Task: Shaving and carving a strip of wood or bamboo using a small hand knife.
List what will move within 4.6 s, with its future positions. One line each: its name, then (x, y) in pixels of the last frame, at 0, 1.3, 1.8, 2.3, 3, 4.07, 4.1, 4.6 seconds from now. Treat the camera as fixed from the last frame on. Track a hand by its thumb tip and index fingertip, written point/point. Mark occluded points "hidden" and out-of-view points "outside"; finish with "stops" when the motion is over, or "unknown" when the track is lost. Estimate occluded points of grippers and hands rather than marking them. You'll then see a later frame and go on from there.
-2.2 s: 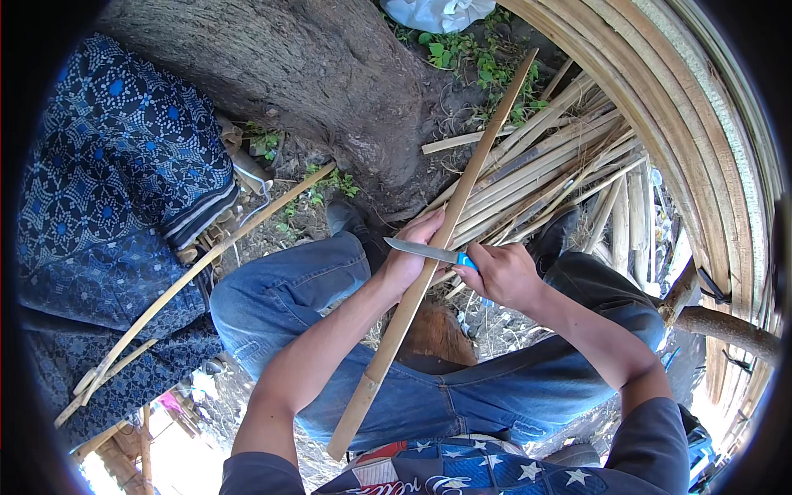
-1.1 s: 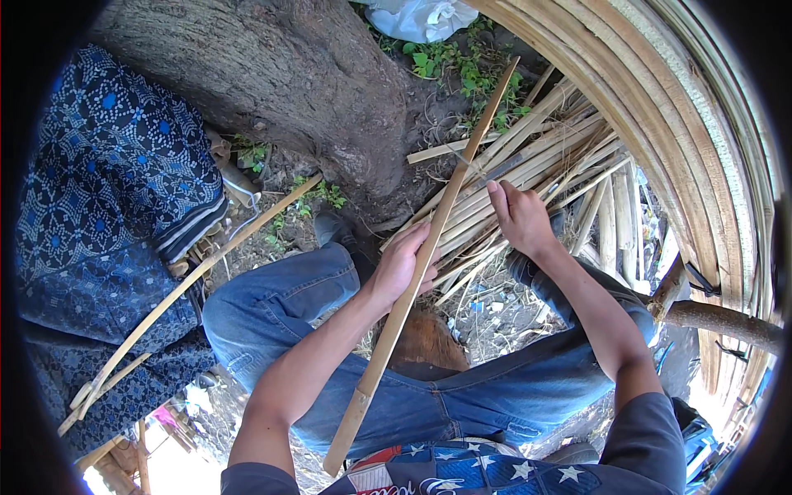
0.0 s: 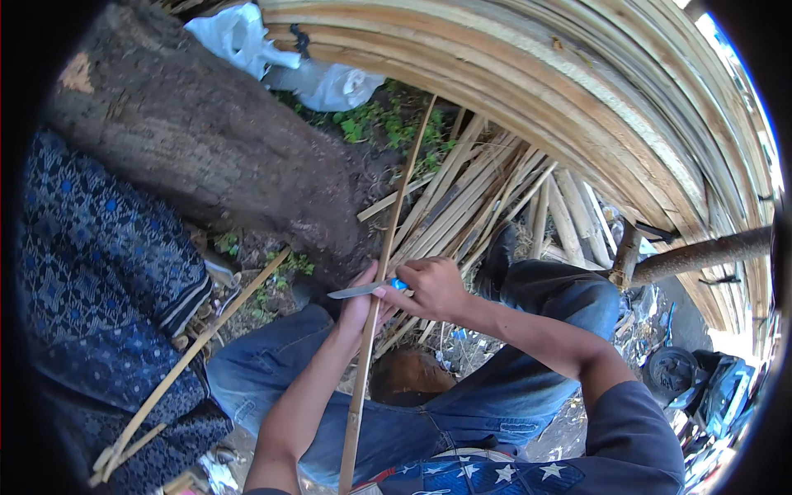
small knife with blue handle: (380, 287) (403, 275) (426, 229) (450, 180) (393, 332) (407, 253) (412, 246) (393, 279)
left hand: (372, 263)/(388, 274) (382, 275)/(399, 286) (379, 278)/(388, 296) (379, 280)/(390, 295) (378, 268)/(393, 271) (378, 274)/(387, 284) (377, 274)/(386, 284) (379, 278)/(388, 291)
right hand: (381, 292)/(413, 286) (397, 281)/(431, 275) (422, 230)/(446, 232) (450, 183)/(465, 208) (388, 341)/(415, 319) (401, 262)/(431, 259) (406, 253)/(434, 252) (391, 275)/(424, 268)

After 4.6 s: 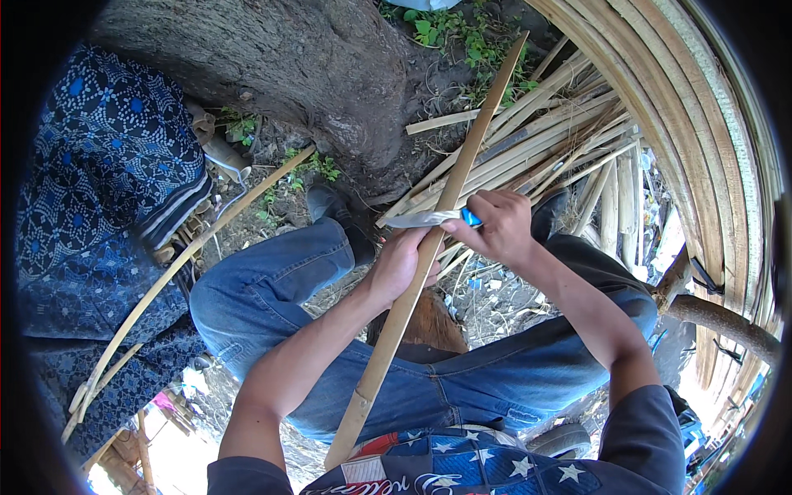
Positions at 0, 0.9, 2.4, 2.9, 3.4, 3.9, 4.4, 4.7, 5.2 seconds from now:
long flat bamboo strip: (428, 250) (435, 250) (433, 238) (437, 243) (459, 235) (459, 200) (441, 190) stops
small knife with blue handle: (447, 218) (542, 137) (458, 228) (435, 290) (474, 253) (471, 189) (459, 208) (435, 252) (437, 256)
left hand: (432, 213)/(439, 233) (433, 220)/(438, 244) (436, 187)/(446, 207) (434, 186)/(459, 199) (429, 233)/(451, 254) (438, 232)/(451, 261) (422, 208)/(443, 237) (416, 204)/(436, 229) (417, 215)/(435, 219)
right hand: (448, 214)/(484, 215) (528, 132)/(541, 159) (449, 242)/(490, 238) (420, 313)/(442, 300) (448, 270)/(451, 274) (464, 206)/(475, 220) (468, 215)/(490, 222) (443, 257)/(474, 253) (441, 263)/(475, 254)

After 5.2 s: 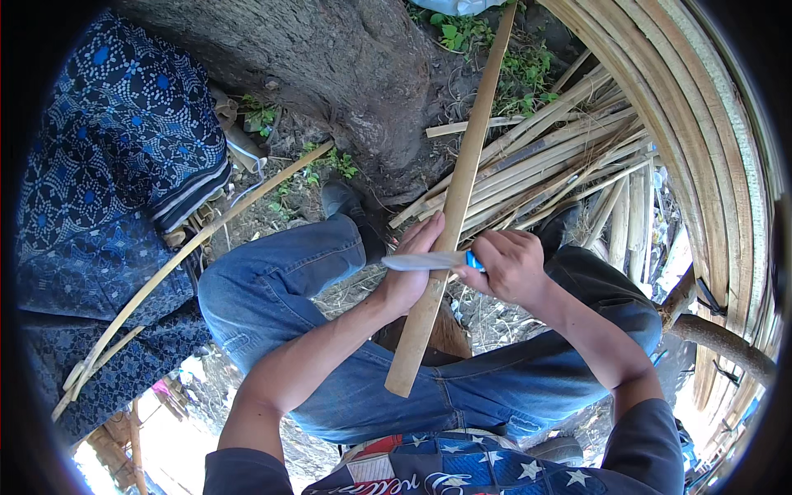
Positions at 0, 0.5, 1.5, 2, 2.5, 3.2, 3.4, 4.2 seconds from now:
long flat bamboo strip: (458, 198) (461, 200) (455, 198) (465, 204) (459, 206) (461, 220) (455, 225) (440, 203)
small knife with blue handle: (450, 260) (496, 165) (472, 216) (504, 147) (506, 111) (545, 103) (539, 122) (439, 272)
left hand: (433, 218)/(450, 222) (440, 222)/(451, 240) (430, 220)/(447, 241) (442, 239)/(451, 262) (433, 251)/(442, 275) (429, 256)/(439, 279) (426, 252)/(437, 276) (422, 201)/(446, 213)
right hand: (454, 266)/(488, 260) (496, 171)/(519, 184) (473, 218)/(500, 221) (503, 153)/(520, 164) (510, 116)/(524, 131) (544, 104)/(542, 134) (549, 120)/(535, 158) (439, 282)/(467, 270)

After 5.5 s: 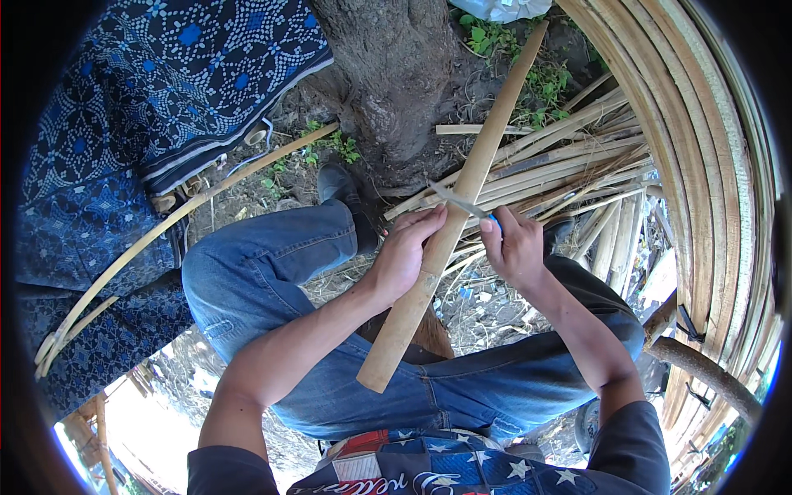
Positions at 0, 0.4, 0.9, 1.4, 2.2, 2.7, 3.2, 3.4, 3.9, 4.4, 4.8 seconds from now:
long flat bamboo strip: (460, 204) (460, 204) (464, 206) (465, 211) (455, 208) (455, 214) (468, 212) (463, 211) (469, 215) (461, 216) (462, 227)
small knife with blue handle: (476, 212) (492, 180) (504, 164) (508, 159) (476, 193) (456, 235) (519, 135) (494, 183) (521, 127) (536, 119) (516, 153)
left hand: (442, 206)/(462, 221) (441, 209)/(461, 228) (442, 219)/(453, 238) (439, 235)/(449, 256) (429, 238)/(437, 264) (428, 240)/(436, 263) (433, 252)/(437, 279) (428, 257)/(433, 276) (426, 277)/(432, 294) (419, 281)/(423, 304) (421, 274)/(428, 305)
right hand: (477, 222)/(498, 231) (488, 197)/(507, 210) (500, 180)/(516, 194) (510, 165)/(520, 181) (483, 190)/(507, 197) (464, 230)/(491, 231) (518, 146)/(530, 162) (498, 178)/(509, 188) (520, 139)/(531, 153) (541, 125)/(547, 145) (509, 147)/(513, 172)

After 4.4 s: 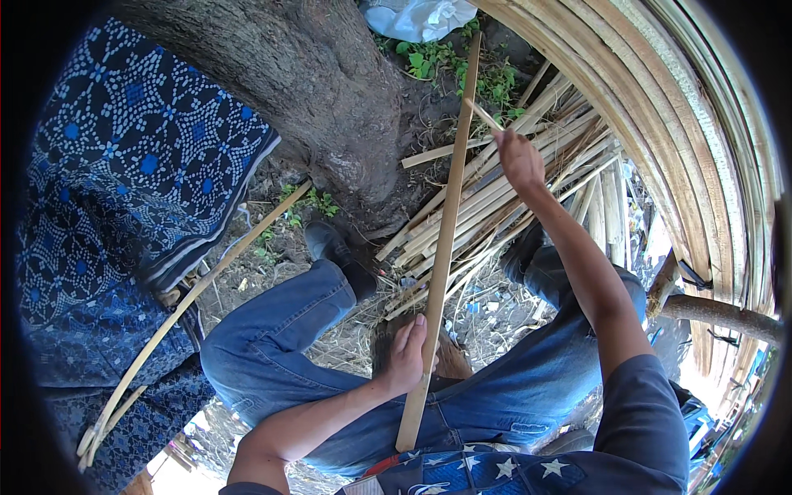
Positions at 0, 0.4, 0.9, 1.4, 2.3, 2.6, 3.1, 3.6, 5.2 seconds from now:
long flat bamboo strip: (444, 245) (446, 256) (427, 258) stops
small knife with blue handle: (495, 126) (481, 170) (446, 236) (425, 286) (450, 213) (420, 284) (417, 290) (471, 185) (417, 305)
left hand: (420, 315)/(430, 335) (419, 309)/(433, 336) (436, 320)/(447, 288) (429, 321)/(436, 297) (421, 322)/(439, 294) (422, 326)/(432, 292) (422, 334)/(432, 314) (420, 341)/(430, 307) (416, 340)/(427, 315)
right hand: (502, 131)/(513, 147) (472, 168)/(484, 189) (455, 246)/(478, 251) (433, 294)/(464, 284) (447, 223)/(474, 228) (430, 293)/(456, 285) (424, 298)/(457, 285) (471, 197)/(492, 197) (426, 311)/(453, 298)

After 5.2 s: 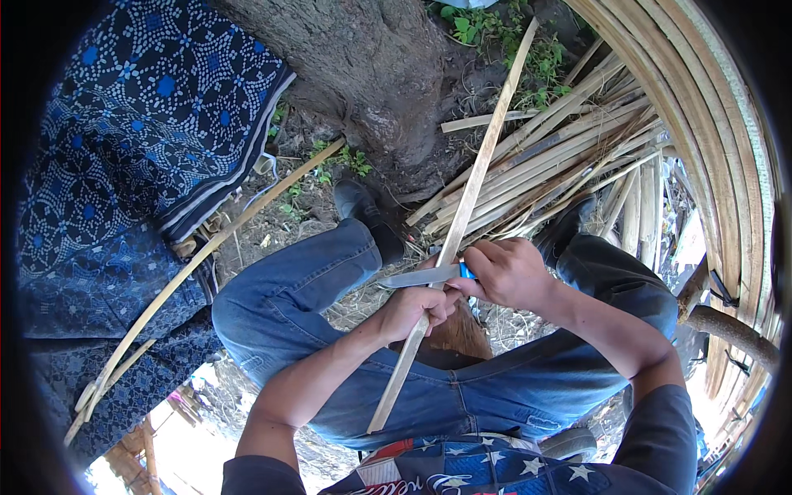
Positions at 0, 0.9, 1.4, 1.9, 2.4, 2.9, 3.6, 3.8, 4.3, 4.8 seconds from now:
small knife with blue handle: (445, 273) (446, 275) (496, 166) (451, 265) (517, 133) (444, 260) (457, 230) (459, 226) (506, 146) (458, 226)
left hand: (440, 310)/(454, 284) (452, 301)/(456, 264) (448, 296)/(456, 260) (439, 301)/(449, 269) (437, 313)/(446, 273) (429, 307)/(451, 278) (424, 306)/(442, 274) (423, 305)/(442, 273) (427, 316)/(445, 281) (424, 314)/(443, 283)
right hand: (454, 281)/(484, 270) (450, 287)/(482, 278) (499, 181)/(518, 194) (455, 272)/(488, 267) (516, 150)/(536, 166) (449, 272)/(480, 268) (464, 237)/(493, 231) (465, 231)/(493, 224) (511, 153)/(524, 176) (467, 235)/(497, 233)

